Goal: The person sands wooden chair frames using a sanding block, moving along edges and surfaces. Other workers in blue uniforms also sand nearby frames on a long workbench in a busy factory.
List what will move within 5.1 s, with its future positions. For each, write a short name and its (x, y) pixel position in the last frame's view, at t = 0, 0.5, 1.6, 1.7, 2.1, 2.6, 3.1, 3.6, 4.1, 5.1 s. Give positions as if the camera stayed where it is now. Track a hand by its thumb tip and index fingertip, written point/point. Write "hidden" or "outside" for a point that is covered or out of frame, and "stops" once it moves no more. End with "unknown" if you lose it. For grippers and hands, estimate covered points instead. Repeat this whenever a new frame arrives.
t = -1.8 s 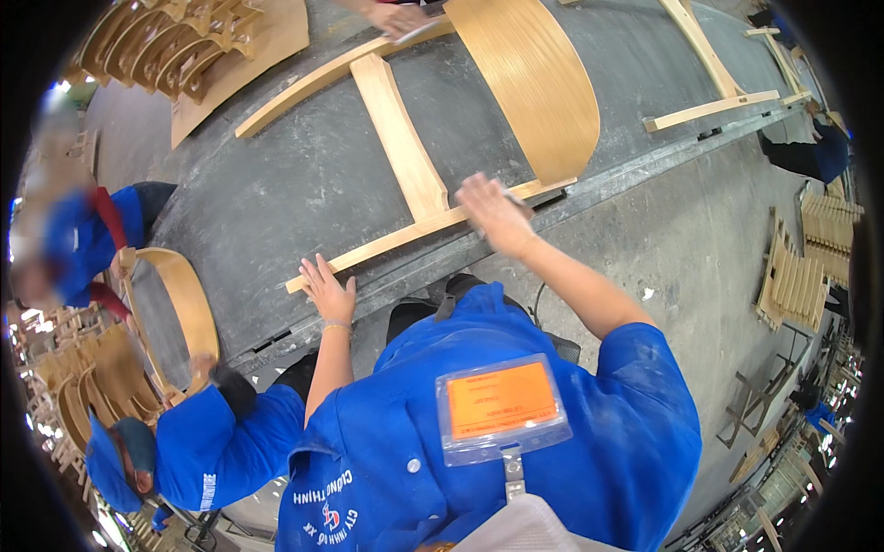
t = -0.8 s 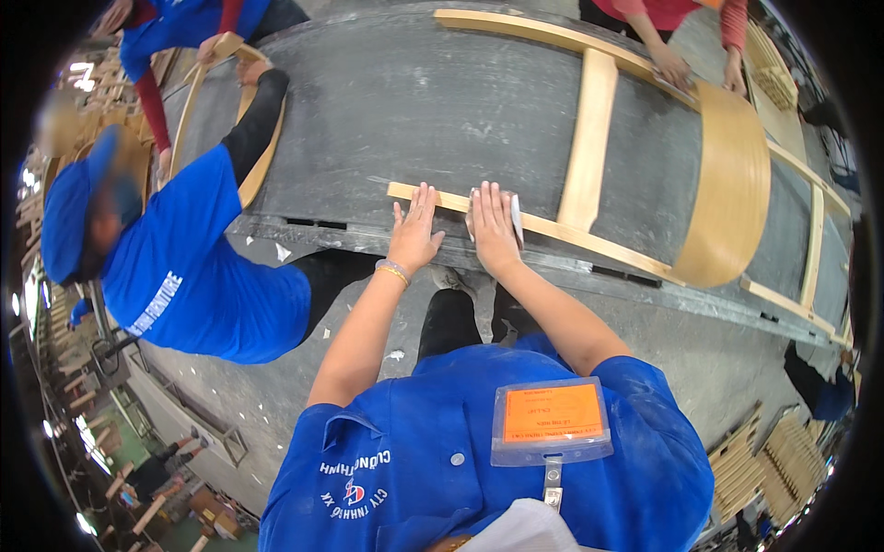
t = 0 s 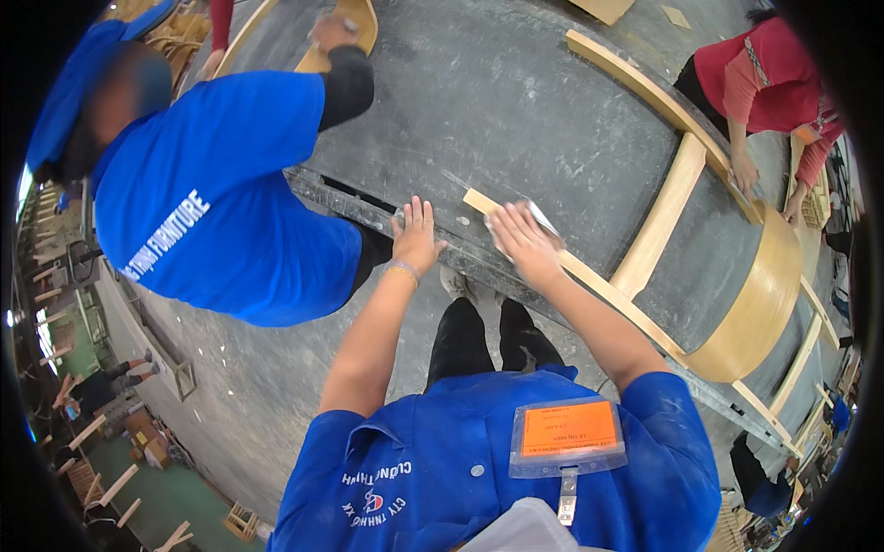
folded sandpaper pad: (537, 221) (509, 194) (540, 209) (517, 190) (608, 257) (563, 225) (597, 256) (667, 326) (531, 208) (667, 357)
right hand: (509, 246)/(497, 216) (482, 217)/(471, 187) (501, 223)/(500, 190) (481, 209)/(478, 176) (582, 274)/(580, 244) (527, 240)/(528, 206) (568, 270)/(568, 240) (647, 330)/(660, 309) (495, 227)/(489, 193) (652, 351)/(670, 335)

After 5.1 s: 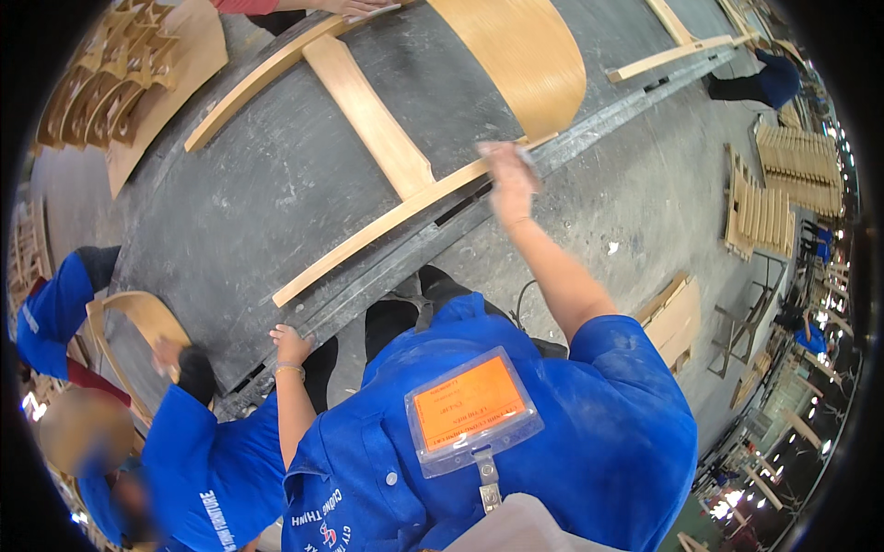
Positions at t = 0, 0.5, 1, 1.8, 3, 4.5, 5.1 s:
folded sandpaper pad: (518, 160) (424, 195) (443, 195) (359, 237) (358, 232) (304, 271) (507, 141)
left hand: (316, 337)/(275, 325) (317, 338)/(279, 321) (320, 333)/(285, 315) (329, 331)/(292, 311) (305, 294)/(283, 282) (296, 314)/(285, 302) (360, 243)/(335, 229)
right hand: (503, 176)/(493, 149) (413, 223)/(396, 201) (433, 214)/(415, 189) (367, 258)/(337, 240) (367, 257)/(339, 248) (303, 307)/(287, 285) (550, 141)/(542, 128)

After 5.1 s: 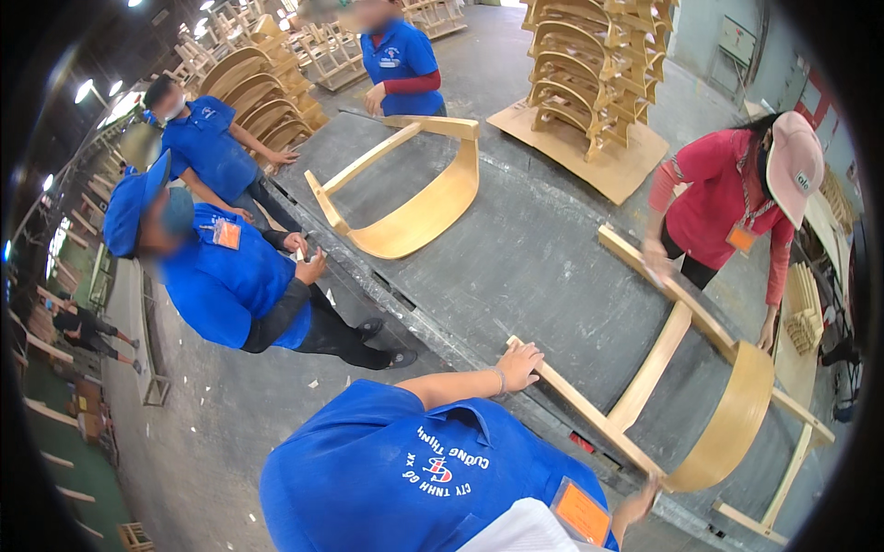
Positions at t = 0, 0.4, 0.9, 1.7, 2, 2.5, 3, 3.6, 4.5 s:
wooden chair frame with curved backrest: (653, 364) (651, 365) (646, 369) (694, 327) (685, 314) (687, 306) (687, 306) (686, 314) (702, 318)
folded sandpaper pad: (640, 455) (698, 506) (752, 452) (826, 321) (790, 317) (782, 281) (759, 284) (815, 346) (811, 359)
left hand: (535, 379)/(540, 355) (532, 377)/(534, 361) (522, 381)/(527, 362) (580, 243)/(542, 226) (607, 207)/(560, 199) (630, 191)/(584, 194) (625, 178)/(595, 179) (625, 178)/(599, 184) (623, 177)/(597, 176)
right hand: (646, 484)/(653, 474) (675, 499)/(685, 490) (717, 459)/(725, 452) (819, 335)/(827, 330) (786, 320)/(797, 288) (779, 297)/(783, 272) (766, 304)/(768, 269) (802, 358)/(813, 316) (805, 355)/(809, 342)

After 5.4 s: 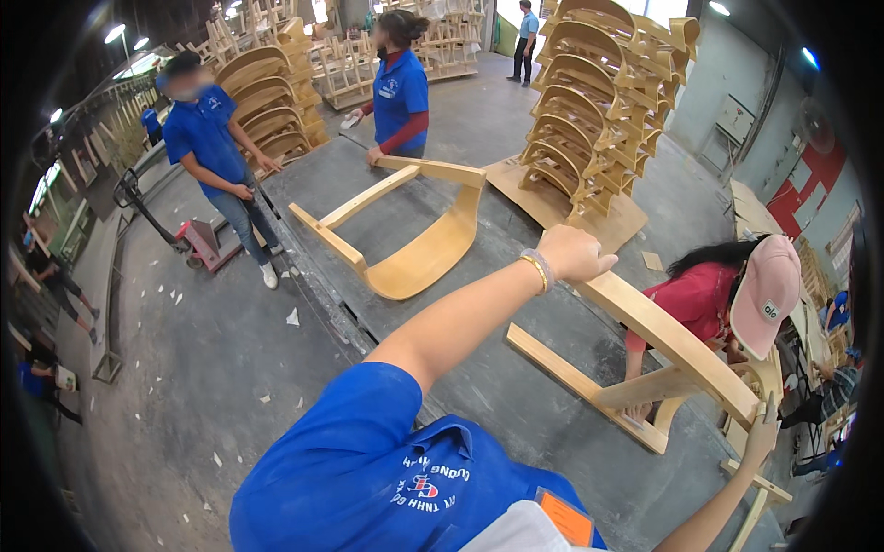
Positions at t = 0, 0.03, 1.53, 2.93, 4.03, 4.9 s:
wooden chair frame with curved backrest: (652, 386) (651, 386) (657, 377) (644, 387) (701, 397) (677, 393)
folded sandpaper pad: (768, 410) (769, 411) (737, 377) (710, 347) (695, 370) (764, 420)
left hand: (611, 260)/(582, 266) (611, 261)/(582, 266) (620, 260)/(589, 270) (627, 272)/(598, 275) (628, 270)/(599, 267) (573, 271)/(583, 243)
right hand: (767, 416)/(774, 395) (767, 414)/(774, 393) (736, 392)/(750, 370) (703, 363)/(710, 327) (674, 361)/(678, 331) (748, 408)/(754, 394)

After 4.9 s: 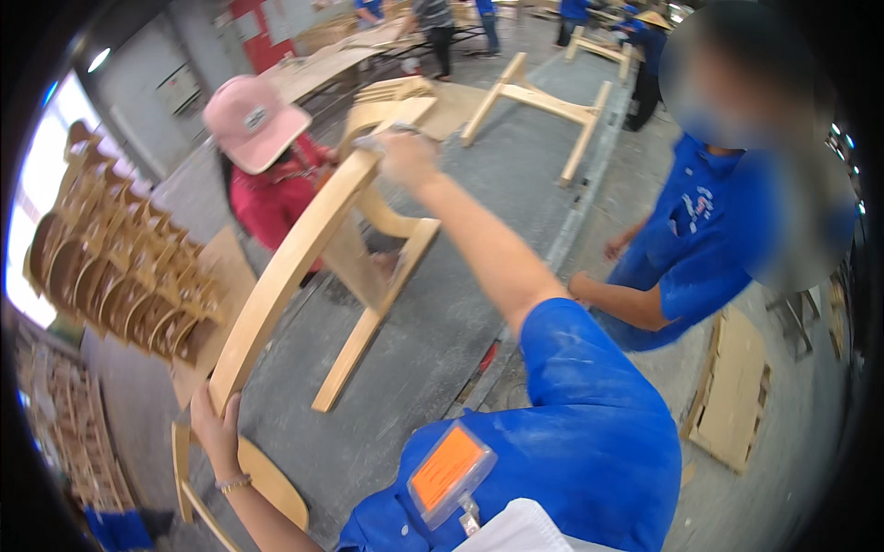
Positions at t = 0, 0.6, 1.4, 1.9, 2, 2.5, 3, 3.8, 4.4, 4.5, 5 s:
wooden chair frame with curved backrest: (351, 257) (359, 264) (329, 305) (317, 305) (315, 304) (333, 272) (351, 264) (334, 290) (329, 299) (334, 301) (358, 301)
folded sandpaper pad: (391, 138) (367, 176) (343, 200) (333, 186) (332, 188) (340, 181) (241, 335) (326, 202) (386, 133) (351, 164) (296, 252)
left hand: (231, 396)/(207, 383) (242, 401)/(219, 385) (264, 379)/(233, 370) (258, 366)/(230, 358) (258, 365)/(229, 357) (266, 374)/(231, 367) (252, 379)/(219, 375) (270, 365)/(235, 362) (278, 356)/(241, 354) (276, 356)/(240, 353) (280, 350)/(241, 344)
right hand: (372, 165)/(359, 157) (341, 202)/(330, 190) (329, 219)/(312, 204) (316, 205)/(310, 187) (314, 203)/(309, 186) (346, 196)/(319, 191) (250, 363)/(224, 370) (322, 226)/(291, 226) (384, 144)/(368, 136) (356, 170)/(338, 162) (306, 256)/(280, 259)

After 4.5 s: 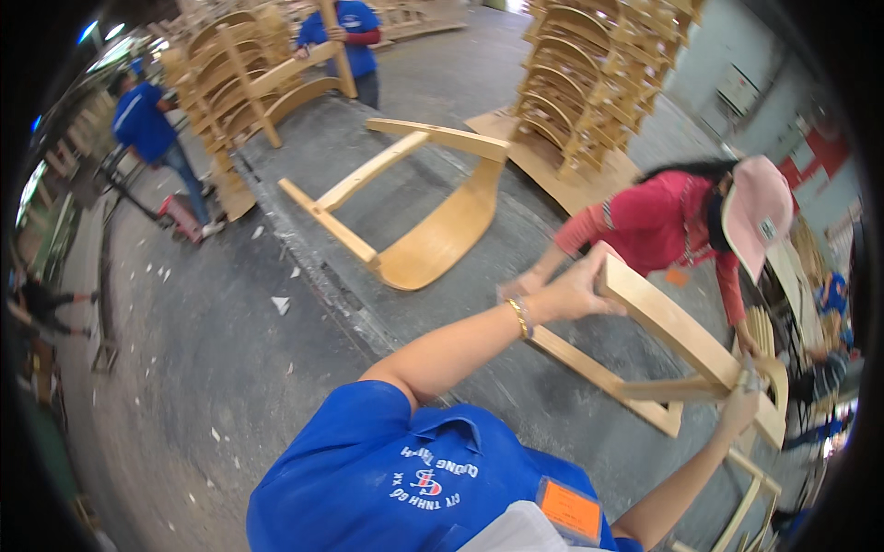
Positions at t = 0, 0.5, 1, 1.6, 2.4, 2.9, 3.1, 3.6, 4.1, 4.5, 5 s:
wooden chair frame with curved backrest: (671, 389) (659, 402) (671, 404) (694, 401) (703, 406) (708, 410) (705, 410) (707, 411) (704, 414) stops
folded sandpaper pad: (747, 373) (703, 336) (638, 286) (730, 373) (671, 311) (775, 445) (761, 410) (704, 335) (710, 340) (704, 345) (779, 451)
left hand: (623, 314)/(621, 266) (622, 313)/(624, 262) (618, 301)/(626, 267) (615, 315)/(617, 272) (614, 306)/(616, 261) (613, 314)/(617, 269) (619, 309)/(620, 267) (623, 308)/(627, 269) (629, 316)/(631, 276) (625, 322)/(630, 281) (619, 328)/(626, 283)
right hand: (743, 380)/(749, 358) (697, 346)/(699, 319) (609, 292)/(602, 260) (720, 368)/(727, 344) (637, 316)/(643, 291) (773, 437)/(775, 437) (758, 397)/(762, 390) (683, 347)/(689, 322) (689, 346)/(698, 317) (682, 358)/(687, 329) (778, 449)/(778, 451)

